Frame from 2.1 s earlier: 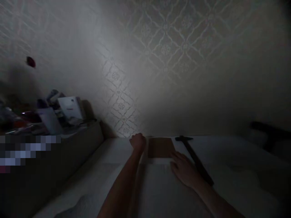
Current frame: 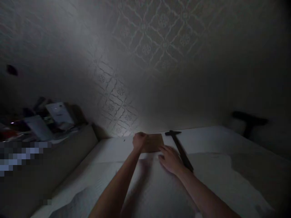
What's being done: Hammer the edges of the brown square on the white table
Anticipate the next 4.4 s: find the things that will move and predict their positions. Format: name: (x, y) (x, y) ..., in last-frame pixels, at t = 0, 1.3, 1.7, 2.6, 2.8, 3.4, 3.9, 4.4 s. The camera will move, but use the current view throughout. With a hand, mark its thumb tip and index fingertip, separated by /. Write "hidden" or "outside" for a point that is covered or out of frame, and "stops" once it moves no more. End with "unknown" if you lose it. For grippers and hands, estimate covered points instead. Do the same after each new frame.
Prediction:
left hand: (147, 136)/(147, 137) (143, 141)/(145, 139) (144, 141)/(146, 139) (148, 146)/(150, 144) stops

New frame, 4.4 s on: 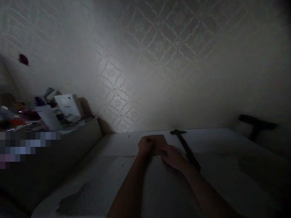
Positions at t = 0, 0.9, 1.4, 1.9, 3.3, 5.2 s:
brown square board: (156, 144) (156, 144) (156, 144) (159, 145) (154, 139) (151, 139)
hammer: (186, 147) (186, 147) (186, 147) (186, 147) (179, 140) (161, 138)
right hand: (162, 154)/(158, 149) (162, 154)/(158, 149) (163, 155)/(158, 148) (175, 145)/(173, 138) (172, 140)/(180, 143) (164, 152)/(164, 150)

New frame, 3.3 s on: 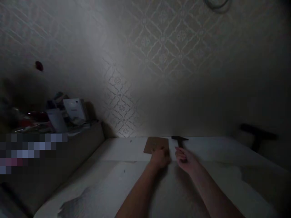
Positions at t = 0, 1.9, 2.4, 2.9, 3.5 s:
hammer: (181, 147) (163, 144) stops
left hand: (167, 154)/(169, 154) (167, 159)/(162, 149) stops
right hand: (174, 147)/(182, 150) (166, 158)/(166, 156) (167, 159)/(167, 158) (168, 158)/(166, 156) (167, 159)/(162, 156)

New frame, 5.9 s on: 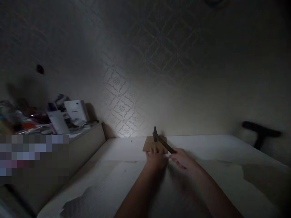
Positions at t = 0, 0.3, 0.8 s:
right hand: (168, 157)/(166, 155) (171, 157)/(170, 156) (173, 158)/(173, 157)

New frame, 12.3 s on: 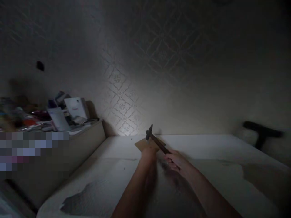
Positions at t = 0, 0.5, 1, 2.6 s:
brown square board: (145, 144) (145, 144) (145, 144) (161, 145)
hammer: (160, 144) (159, 145) (159, 145) (167, 144)
right hand: (163, 157)/(165, 155) (162, 159)/(160, 156) (162, 159)/(162, 156) (171, 158)/(172, 157)

